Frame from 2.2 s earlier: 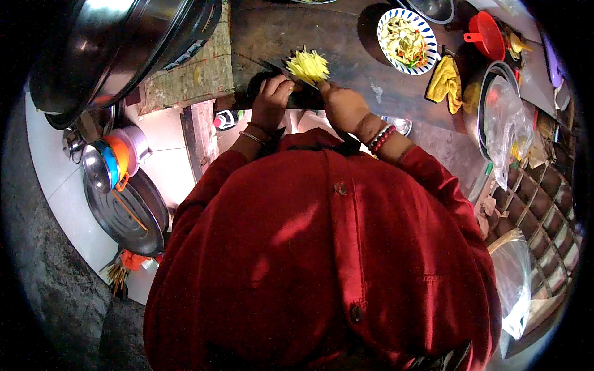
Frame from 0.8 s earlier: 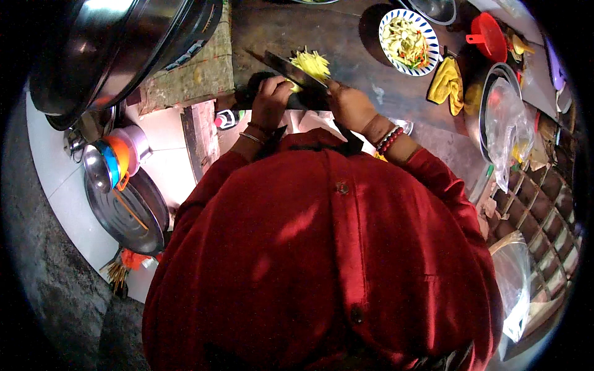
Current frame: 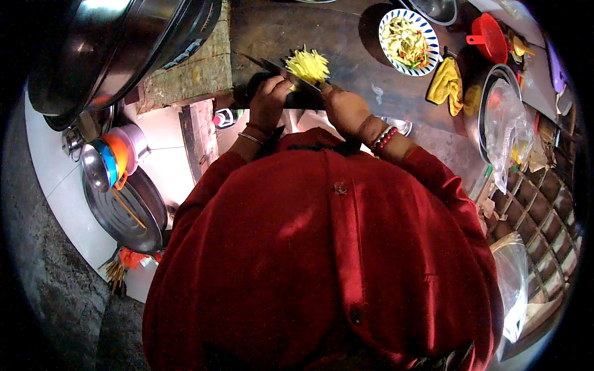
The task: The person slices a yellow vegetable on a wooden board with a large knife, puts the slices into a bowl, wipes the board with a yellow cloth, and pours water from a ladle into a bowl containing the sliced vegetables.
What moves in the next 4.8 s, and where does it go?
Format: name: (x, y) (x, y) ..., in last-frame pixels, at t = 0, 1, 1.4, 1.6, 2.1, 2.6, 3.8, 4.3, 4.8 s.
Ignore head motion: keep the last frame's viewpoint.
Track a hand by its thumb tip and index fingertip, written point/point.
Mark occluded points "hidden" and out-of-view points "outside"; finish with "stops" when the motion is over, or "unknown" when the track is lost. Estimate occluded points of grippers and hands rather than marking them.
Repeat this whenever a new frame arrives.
steel cleaver with wooden handle: (300, 79) (303, 81) (300, 79) (300, 81) (302, 81) (303, 76) (295, 80) (294, 81) (314, 56)
left hand: (284, 94)/(289, 85) (283, 93)/(287, 85) (282, 93)/(287, 85) (282, 94)/(287, 86) (282, 94)/(286, 86) (279, 95)/(285, 87) (278, 92)/(283, 84) (278, 93)/(283, 84) (263, 52)/(280, 51)
right hand: (329, 103)/(327, 96) (332, 106)/(328, 99) (330, 102)/(327, 94) (329, 105)/(325, 97) (331, 104)/(325, 94) (327, 100)/(327, 91) (322, 102)/(322, 95) (321, 103)/(320, 95) (323, 78)/(327, 82)

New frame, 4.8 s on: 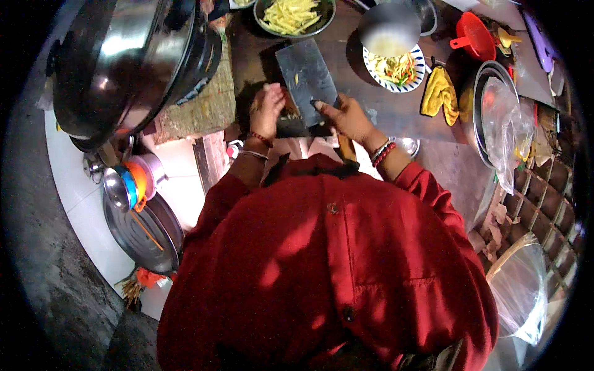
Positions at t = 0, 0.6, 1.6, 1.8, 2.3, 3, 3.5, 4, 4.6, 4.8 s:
steel cleaver with wooden handle: (309, 86) (305, 72) (350, 112) (352, 117) (325, 121) (328, 63) (348, 111) (346, 118) (326, 124) (329, 125)
pile of yellow vegetable strips: (306, 95) (306, 95) (306, 95) (306, 95) (309, 96) (310, 3) (296, 12) stops
left hand: (264, 86)/(280, 84) (255, 48)/(299, 44) (299, 95)/(300, 73) (301, 116)/(286, 88) (321, 112)/(306, 79) (328, 19)/outside (292, 62)/(297, 54) (306, 101)/(314, 94) (281, 98)/(286, 91) (289, 120)/(284, 101)
right hand: (319, 106)/(324, 110) (317, 88)/(319, 100) (355, 133)/(356, 135) (353, 135)/(354, 139) (325, 140)/(328, 141) (330, 83)/(335, 83) (351, 132)/(354, 133) (349, 137)/(349, 136) (337, 145)/(339, 141) (339, 145)/(342, 144)

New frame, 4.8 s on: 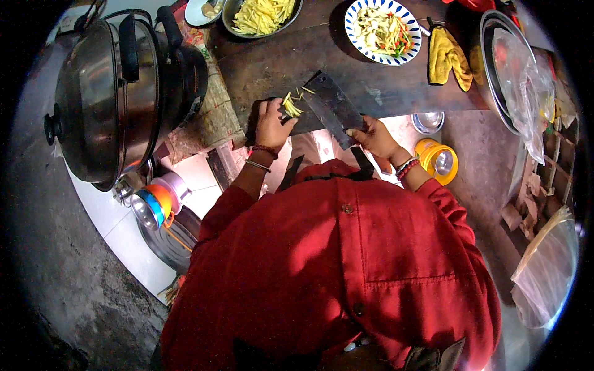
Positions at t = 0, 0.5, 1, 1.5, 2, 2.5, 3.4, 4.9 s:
steel cleaver with wooden handle: (334, 113) (317, 118) (313, 72) (310, 36) (309, 20) (332, 38) (340, 92) (348, 95)
small bunch of yellow vegetable strips: (291, 106) (289, 100) (266, 39) hidden hidden hidden hidden hidden
left hand: (292, 117)/(282, 99) (293, 113)/(284, 99) (279, 53)/(268, 31) (251, 17)/(257, 4) (275, 53)/(304, 33) (272, 52)/(280, 39) (285, 118)/(288, 111) (270, 90)/(269, 90)
right hand: (348, 133)/(352, 130) (329, 138)/(332, 134) (320, 90)/(323, 87) (322, 59)/(323, 51) (323, 39)/(319, 36) (347, 67)/(345, 62) (354, 118)/(356, 110) (362, 124)/(364, 114)

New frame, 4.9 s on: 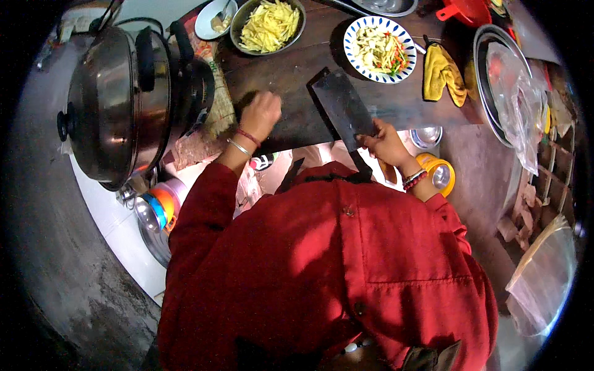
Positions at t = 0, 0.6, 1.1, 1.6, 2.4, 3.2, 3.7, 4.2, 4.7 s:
steel cleaver with wooden handle: (347, 111) (365, 121) (418, 159) (444, 169) (400, 133) (383, 169) (365, 182) (361, 138) (308, 114)
yellow cloth with grey backing: (444, 73) (444, 73) (447, 78) (444, 159) (411, 140) (394, 177) (327, 92) (320, 169) (287, 176)
left hand: (275, 104)/(274, 104) (266, 33)/(266, 27) (432, 79)/(449, 74) (426, 142)/(446, 148) (388, 154)/(403, 124) (367, 191)/(401, 180) (315, 86)/(328, 77) (279, 120)/(350, 141) (261, 152)/(286, 152)
right hand: (360, 139)/(362, 130) (372, 148)/(372, 139) (413, 186)/(416, 178) (421, 186)/(432, 177) (380, 179)/(389, 163) (379, 214)/(381, 201) (374, 227)/(377, 201) (376, 162)/(369, 164) (323, 131)/(326, 128)

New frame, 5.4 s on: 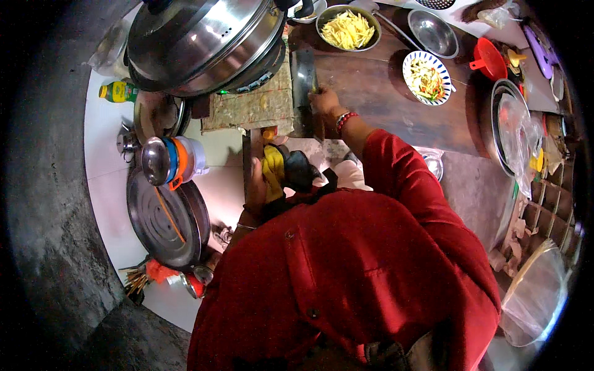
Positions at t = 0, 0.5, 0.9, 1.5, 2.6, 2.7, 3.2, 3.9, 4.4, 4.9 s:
steel cleaver with wooden handle: (304, 83) (306, 97) (304, 90) (304, 90) (308, 99) (309, 97) (327, 111) (366, 122) (351, 121) (340, 129)
yellow cloth with grey backing: (286, 172) (286, 169) (285, 171) (283, 171) (264, 127) (265, 127) (250, 127) (301, 130) (295, 131) (293, 131)
left hand: (253, 156)/(276, 153) (261, 155)/(280, 154) (258, 160)/(276, 161) (257, 162)/(276, 158) (277, 114)/(274, 105) (277, 113)/(274, 105) (273, 119)/(273, 110) (332, 128)/(332, 127) (331, 127)/(333, 126) (330, 128)/(325, 128)
right hand: (311, 94)/(312, 92) (308, 96)/(314, 90) (272, 105)/(262, 98) (277, 118)/(268, 97) (323, 120)/(321, 102) (322, 119)/(321, 100) (352, 137)/(350, 123) (387, 154)/(388, 139) (369, 152)/(371, 141) (361, 161)/(362, 152)

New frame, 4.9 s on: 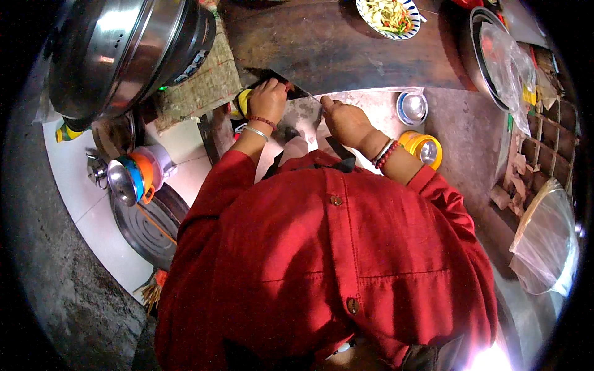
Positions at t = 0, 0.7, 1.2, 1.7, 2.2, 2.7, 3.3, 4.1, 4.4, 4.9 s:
steel cleaver with wooden handle: (295, 86) (302, 84) (298, 85) (313, 76) (307, 73) (324, 65) (256, 59) (253, 57) (245, 50) (244, 52)
yellow cloth with grey backing: (246, 103) (246, 102) (247, 101) (259, 101) (278, 97) (273, 114) (272, 140) (262, 148) stops
left hand: (286, 88)/(281, 90) (287, 87)/(285, 87) (285, 87)/(284, 88) (282, 83)/(281, 80) (275, 63)/(285, 66) (272, 83)/(276, 90) (264, 120)/(267, 122) (255, 127)/(258, 130) stops
right hand: (328, 116)/(327, 106) (328, 115)/(329, 104) (327, 116)/(328, 106) (328, 106)/(327, 98) (328, 99)/(324, 99) (335, 91)/(335, 92) (260, 78)/(264, 75) (264, 88)/(278, 83) (251, 79)/(263, 75) (256, 60)/(260, 56)

